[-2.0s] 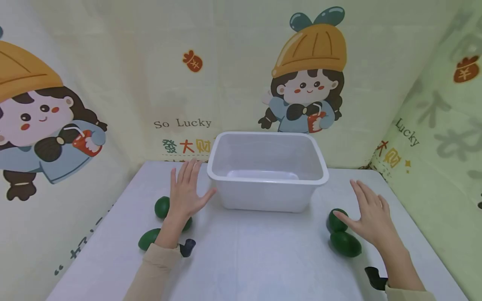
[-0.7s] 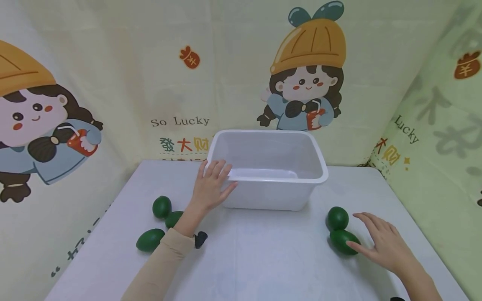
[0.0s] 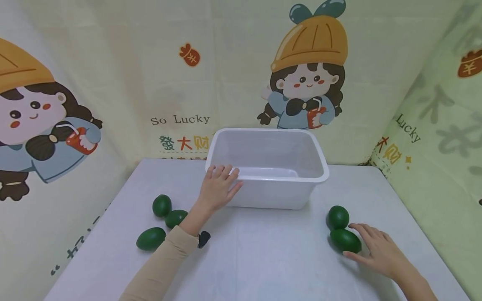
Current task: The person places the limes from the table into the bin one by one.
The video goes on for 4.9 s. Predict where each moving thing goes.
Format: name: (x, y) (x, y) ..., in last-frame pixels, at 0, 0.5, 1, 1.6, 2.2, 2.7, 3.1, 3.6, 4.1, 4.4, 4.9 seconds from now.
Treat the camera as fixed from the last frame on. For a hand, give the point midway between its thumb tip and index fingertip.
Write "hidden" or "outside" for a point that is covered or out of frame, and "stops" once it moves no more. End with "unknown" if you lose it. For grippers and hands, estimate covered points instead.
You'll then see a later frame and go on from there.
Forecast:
dark green lime: (346, 242) (346, 242) (346, 241) (345, 241) (345, 241) (346, 238) (348, 233) (349, 219) (350, 210) (349, 206) (347, 198)
right hand: (349, 242) (348, 244) (349, 245) (348, 246) (348, 246) (349, 245) (351, 238) (352, 226) (352, 216) (352, 211) (349, 204)

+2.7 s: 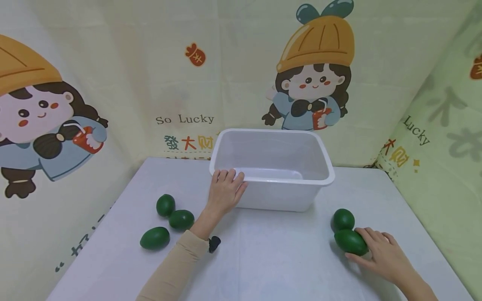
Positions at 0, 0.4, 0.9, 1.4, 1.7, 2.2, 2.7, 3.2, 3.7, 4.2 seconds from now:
dark green lime: (351, 242) (353, 236) (355, 223) (355, 214) (354, 209) (353, 202) (352, 192) (349, 183) (344, 178) (336, 171)
right hand: (354, 248) (356, 242) (357, 229) (358, 220) (357, 215) (355, 207) (355, 197) (351, 188) (346, 181) (339, 174)

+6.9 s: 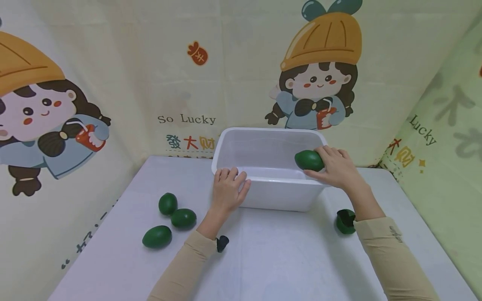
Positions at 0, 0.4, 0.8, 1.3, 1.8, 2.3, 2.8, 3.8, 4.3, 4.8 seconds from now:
dark green lime: (310, 161) (309, 160) (308, 162) (297, 177) hidden hidden hidden hidden hidden hidden
right hand: (311, 161) (311, 162) (310, 162) (312, 161) (314, 162) (324, 167) (340, 170) (356, 190) (356, 201) (357, 209)

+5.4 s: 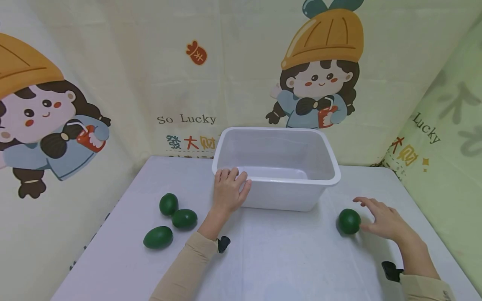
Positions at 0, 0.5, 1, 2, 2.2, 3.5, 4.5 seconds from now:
dark green lime: (349, 221) (349, 221) (349, 221) (348, 220) (347, 219) (346, 214) (350, 210)
right hand: (359, 215) (357, 220) (353, 224) (351, 225) (351, 225) (351, 219) (356, 214)

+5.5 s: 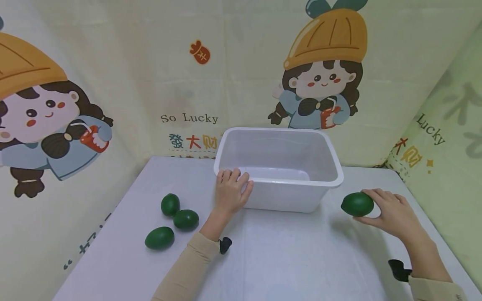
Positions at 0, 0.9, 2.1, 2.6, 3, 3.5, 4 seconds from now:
dark green lime: (358, 204) (362, 199) (364, 190) (360, 184) (357, 180) (350, 176) (343, 172)
right hand: (364, 209) (367, 204) (370, 195) (365, 188) (363, 185) (355, 181) (349, 175)

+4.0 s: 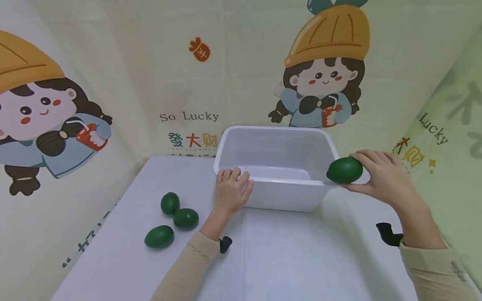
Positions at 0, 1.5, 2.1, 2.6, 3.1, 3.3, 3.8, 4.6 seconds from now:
dark green lime: (345, 171) (332, 162) (328, 161) (325, 161) (302, 173) stops
right hand: (350, 174) (337, 166) (333, 166) (330, 167) (326, 164) (326, 163) (325, 161) (316, 167)

